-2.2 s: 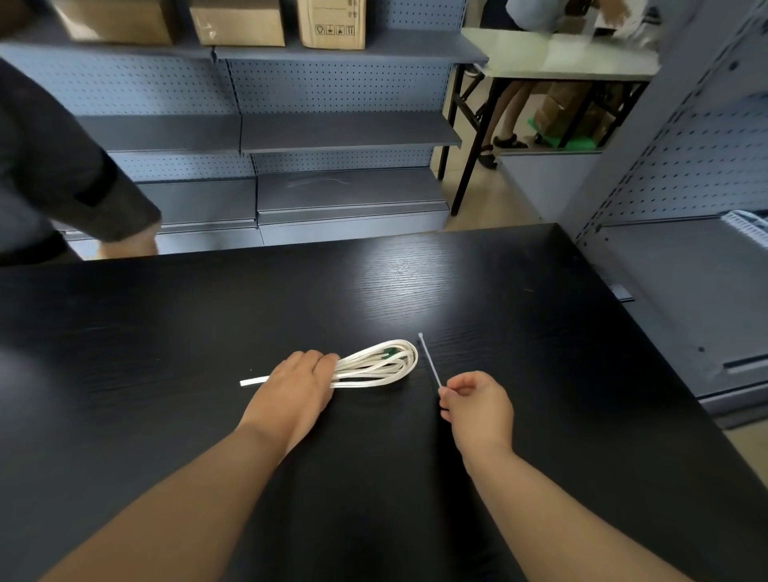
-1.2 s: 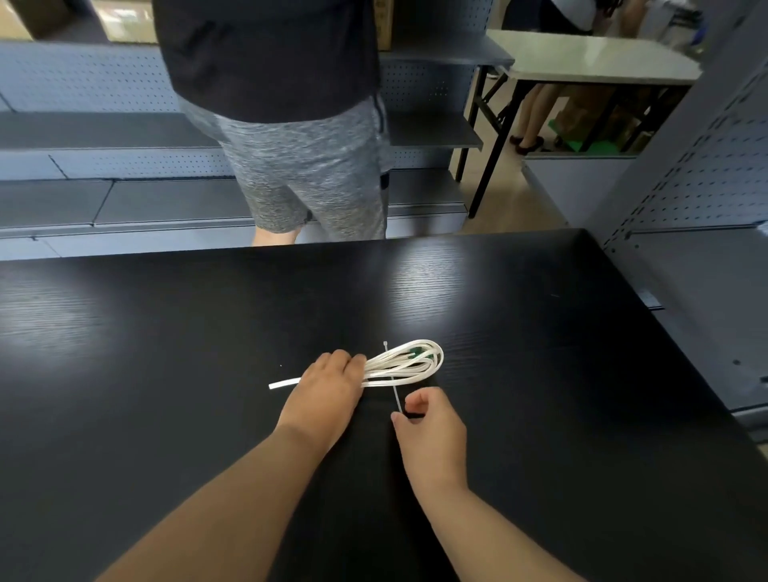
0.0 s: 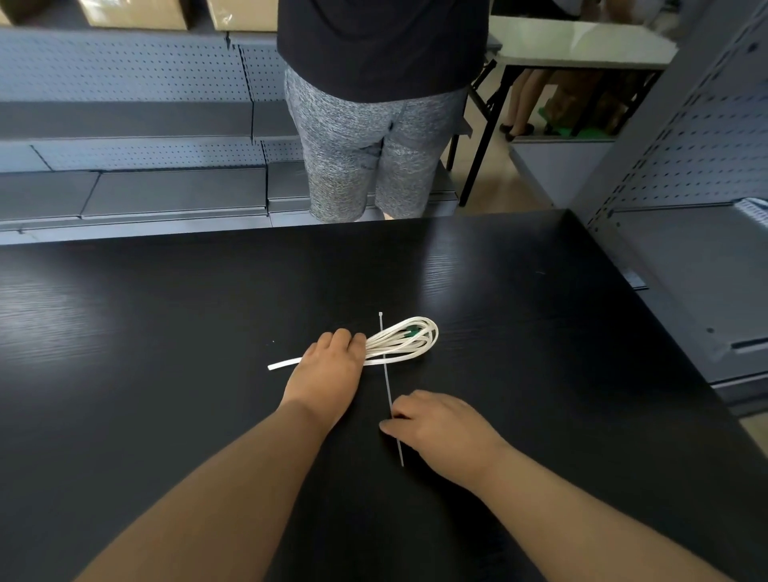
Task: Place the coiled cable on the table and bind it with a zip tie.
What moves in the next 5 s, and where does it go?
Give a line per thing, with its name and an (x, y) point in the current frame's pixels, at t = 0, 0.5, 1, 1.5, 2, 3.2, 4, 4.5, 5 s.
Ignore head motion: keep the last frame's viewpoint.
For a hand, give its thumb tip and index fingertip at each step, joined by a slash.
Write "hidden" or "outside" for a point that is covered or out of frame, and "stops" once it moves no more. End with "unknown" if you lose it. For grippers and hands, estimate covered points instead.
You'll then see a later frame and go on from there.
coiled white cable: (372, 349) (373, 350) (373, 349) (373, 349) (373, 349) (372, 353) (370, 352) (373, 363) (375, 366)
white zip tie: (389, 390) (388, 390) (389, 389) (389, 387) (386, 385) (388, 355) (387, 346) stops
left hand: (348, 363)/(364, 319) (351, 364)/(367, 319) (351, 366)/(367, 319) (350, 365)/(364, 319) (349, 363)/(365, 318) (361, 368)/(361, 325) (359, 327)/(360, 342) (374, 317)/(369, 332) (365, 320)/(363, 326)
right hand: (412, 455)/(386, 431) (408, 455)/(393, 434) (387, 459)/(381, 416) (386, 456)/(388, 456) (386, 461)/(375, 431) (392, 319)/(386, 319) (389, 324)/(382, 328) stops

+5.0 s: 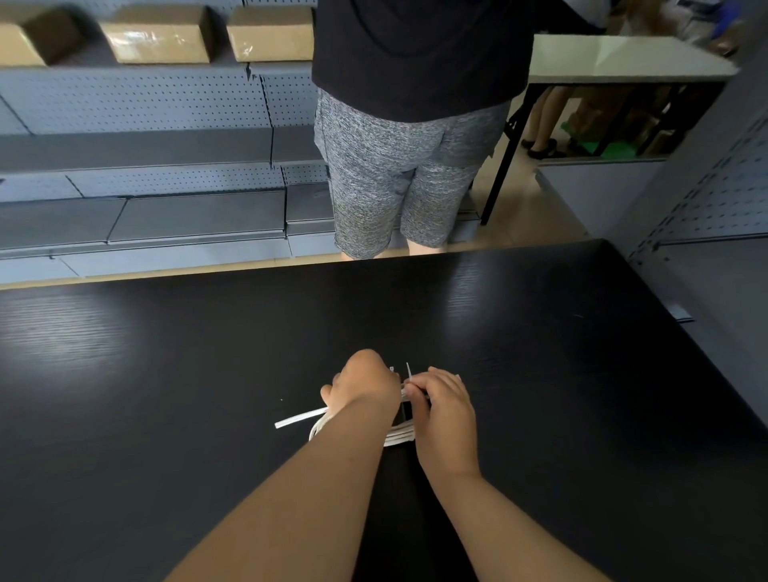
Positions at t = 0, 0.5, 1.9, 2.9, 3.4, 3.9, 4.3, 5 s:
left hand: (383, 371)/(381, 380) (386, 364)/(385, 366) (392, 374)/(396, 377) (388, 372)/(387, 377) (386, 372)/(368, 378) (380, 370)/(386, 387) (392, 372)/(391, 384) (395, 378)/(394, 383)
right hand: (410, 383)/(398, 389) (410, 381)/(399, 381) (402, 379)/(397, 384) (412, 390)/(402, 397) (413, 389)/(399, 395) (409, 390)/(393, 394) (406, 390)/(398, 398) (408, 397)/(399, 405)

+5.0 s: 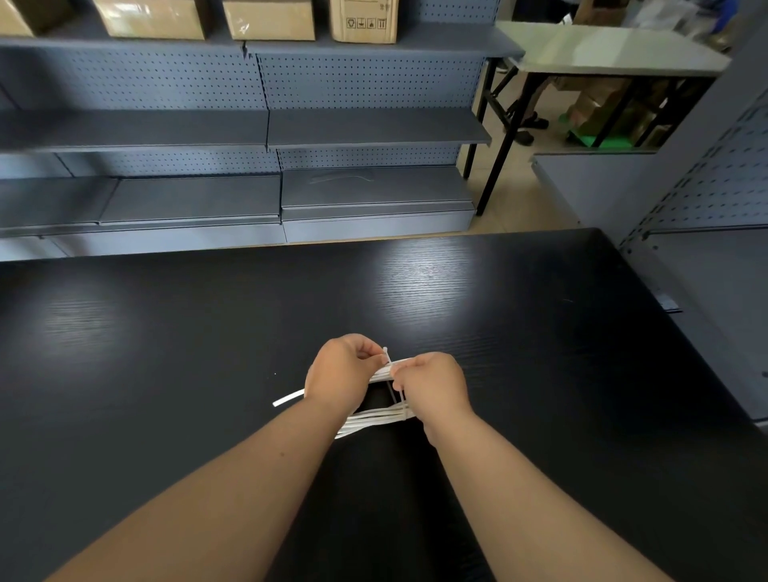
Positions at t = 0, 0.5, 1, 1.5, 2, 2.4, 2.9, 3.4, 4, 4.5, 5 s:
white zip tie: (397, 394) (398, 393) (399, 391) (397, 389) (396, 389) (400, 388) (398, 385) (399, 383) (401, 376) (392, 375) (384, 377)
left hand: (387, 355)/(386, 360) (388, 356)/(385, 360) (388, 359)/(386, 363) (392, 381)/(393, 356) (392, 411)/(390, 357) (392, 407)/(393, 356) (392, 408)/(391, 359) (394, 404)/(395, 351) (426, 416)/(399, 367) (410, 409)/(390, 378) (411, 402)/(385, 375)
right hand: (399, 373)/(390, 380) (401, 369)/(392, 377) (397, 365)/(389, 371) (393, 357)/(402, 363) (389, 358)/(399, 354) (388, 348)/(389, 357) (395, 344)/(391, 356) (397, 337)/(388, 341) (403, 330)/(398, 334) (400, 331)/(396, 337) (389, 338)/(383, 341)

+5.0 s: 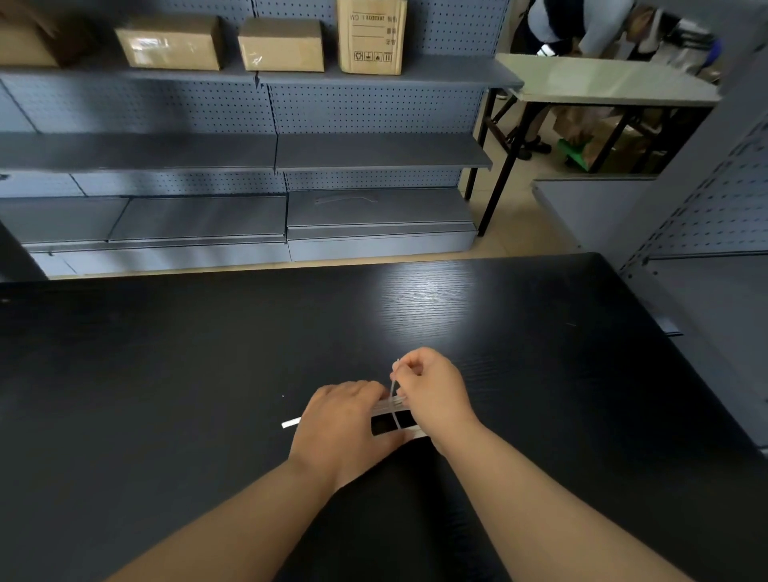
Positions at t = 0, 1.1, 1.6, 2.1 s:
white zip tie: (391, 401) (389, 398) (392, 383) (380, 378)
left hand: (418, 427)/(391, 399) (403, 428)/(396, 392) (395, 433)/(394, 423) (370, 429)/(375, 385)
right hand: (396, 362)/(390, 365) (384, 368)/(377, 373) (390, 340)/(383, 349) (417, 430)/(406, 375)

